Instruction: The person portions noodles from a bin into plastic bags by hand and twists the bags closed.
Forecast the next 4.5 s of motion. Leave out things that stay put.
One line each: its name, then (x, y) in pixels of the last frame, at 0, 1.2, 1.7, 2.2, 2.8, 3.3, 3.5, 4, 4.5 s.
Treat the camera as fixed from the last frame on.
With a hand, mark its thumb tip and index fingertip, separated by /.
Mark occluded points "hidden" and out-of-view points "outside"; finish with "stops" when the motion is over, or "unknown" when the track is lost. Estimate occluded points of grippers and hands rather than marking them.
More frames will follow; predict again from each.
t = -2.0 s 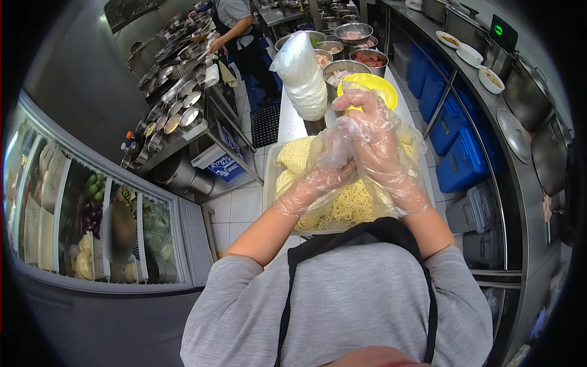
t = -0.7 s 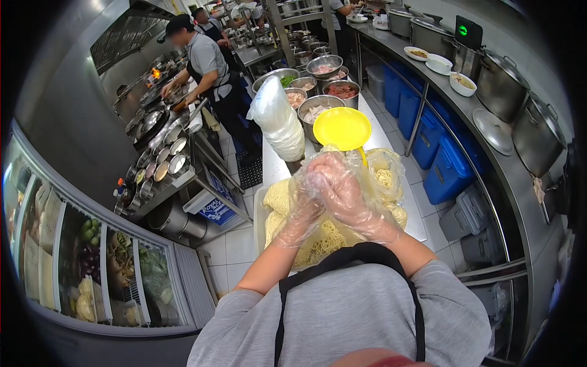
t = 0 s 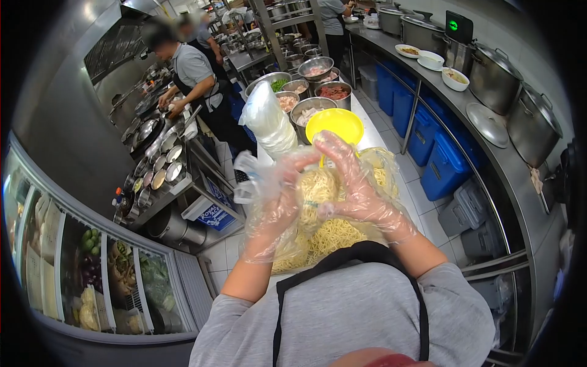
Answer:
clear plastic bag of noodles: (316, 191) (353, 217) (352, 224) (353, 228) (353, 239) outside outside hidden hidden
left hand: (319, 177)/(320, 169) (349, 213)/(349, 201) (352, 216)/(350, 205) (344, 214)/(346, 201) (366, 234)/(378, 211) outside unknown
right hand: (315, 210)/(318, 147) (353, 196)/(353, 193) (346, 220)/(350, 206) (351, 211)/(345, 208) (360, 214)/(354, 201) outside unknown

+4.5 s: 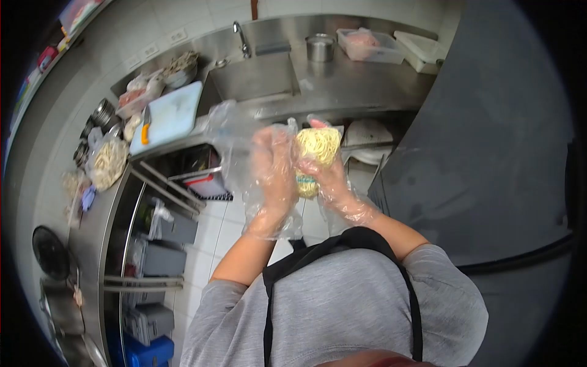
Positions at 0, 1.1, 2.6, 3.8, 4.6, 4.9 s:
clear plastic bag of noodles: (314, 156) (310, 41) hidden outside outside outside
white perforated plastic basket: (420, 50) (420, 50) hidden (58, 291) (78, 311) (84, 322)
left hand: (271, 133)/(276, 131) (285, 27)/(288, 31) unknown
right hand: (299, 163)/(314, 121) (392, 42)/(400, 39) unknown

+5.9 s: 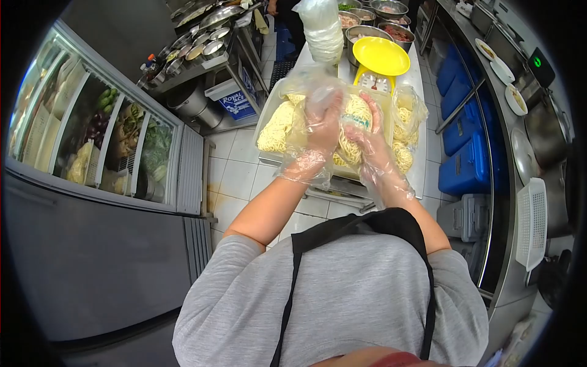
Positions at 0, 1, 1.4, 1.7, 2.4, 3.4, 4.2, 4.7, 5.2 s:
clear plastic bag of noodles: (354, 124) (344, 30) (339, 45) (319, 52) (344, 73) (342, 113) (347, 118) (346, 120) (350, 126)
left hand: (332, 88)/(332, 85) (350, 73)/(354, 66) (334, 78)/(341, 73) (333, 75)/(344, 69) (341, 104)/(347, 94) (340, 115)/(340, 116) (344, 124)/(344, 119) (344, 117)/(343, 112) (343, 123)/(344, 117)
right hand: (345, 125)/(358, 98) (376, 76)/(377, 57) (332, 86)/(363, 62) (326, 79)/(349, 47) (361, 91)/(371, 85) (347, 117)/(346, 119) (351, 121)/(349, 119) (343, 121)/(347, 120) (341, 126)/(348, 122)

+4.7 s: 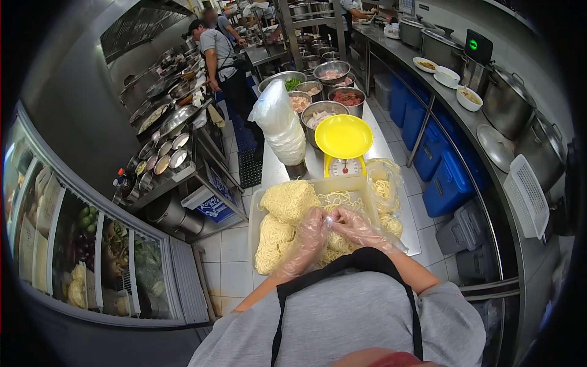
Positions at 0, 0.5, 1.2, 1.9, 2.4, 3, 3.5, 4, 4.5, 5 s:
clear plastic bag of noodles: (337, 239) (337, 241) (353, 235) (535, 170) (517, 184) stops
clear plastic bag of noodles: (384, 190) (384, 190) (384, 190) (384, 190) (384, 190) (387, 185) (353, 208) (327, 214) (328, 217) (338, 229)
left hand: (329, 221)/(327, 216) (329, 226)/(329, 221) (342, 236)/(347, 225) (359, 232)/(365, 223) (328, 234)/(333, 224) (332, 223)/(334, 211) (337, 192)/(348, 184) (296, 192)/(305, 184) (318, 225)/(317, 179) (348, 212)/(358, 206)
right hand: (329, 226)/(333, 222) (329, 230)/(333, 223) (341, 228)/(346, 205) (529, 167)/(527, 167) (418, 186)/(423, 157) (396, 162)/(392, 157) (389, 181)/(385, 175) (356, 209)/(356, 189) (323, 201)/(314, 190) (347, 163)/(332, 145)

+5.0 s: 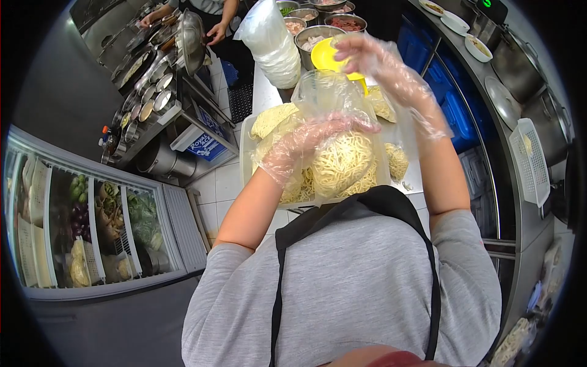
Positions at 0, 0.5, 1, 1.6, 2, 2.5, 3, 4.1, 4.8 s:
clear plastic bag of noodles: (342, 154) (339, 162) (340, 136) (328, 123) (350, 128) (351, 133) (355, 121) (345, 126) (323, 137)
left hand: (356, 132)/(367, 127) (357, 140)/(363, 147) (330, 110)/(329, 98) (337, 104)/(336, 87) (345, 109)/(348, 90) (355, 133)/(360, 117) (372, 110)/(369, 87) (348, 105)/(345, 92) (339, 127)/(343, 117)
right hand: (356, 72)/(336, 53) (374, 68)/(351, 71) (363, 84)/(354, 73) (337, 121)/(342, 79) (361, 92)/(345, 83) (356, 113)/(349, 96) (353, 95)/(352, 67) (346, 132)/(356, 94) (383, 98)/(382, 86)

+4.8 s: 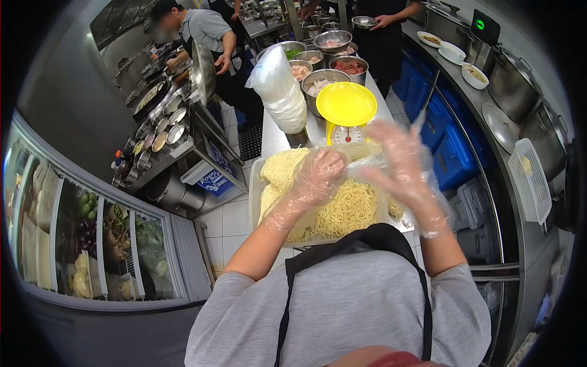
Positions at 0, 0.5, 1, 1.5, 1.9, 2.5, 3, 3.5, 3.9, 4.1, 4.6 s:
clear plastic bag of noodles: (326, 182) (356, 155) (339, 198) (350, 203) (346, 199) (350, 205) (343, 203) (340, 204) (342, 205) (342, 204) (334, 197)
left hand: (339, 174)/(342, 165) (335, 146)/(338, 150) (340, 179)/(335, 185) (350, 188)/(345, 187) (348, 183)/(344, 184) (349, 187)/(346, 184) (342, 178)/(339, 175) (344, 182)/(341, 180) (342, 183)/(338, 181) (339, 184)/(337, 181) (340, 211)/(330, 174)
right hand: (375, 149)/(376, 137) (341, 168)/(336, 162) (348, 187)/(348, 183) (364, 178)/(360, 180) (356, 184)/(357, 183) (355, 191)/(352, 183) (344, 183)/(349, 181) (346, 184)/(348, 182) (344, 186)/(346, 185) (344, 188)/(347, 186) (338, 216)/(334, 175)

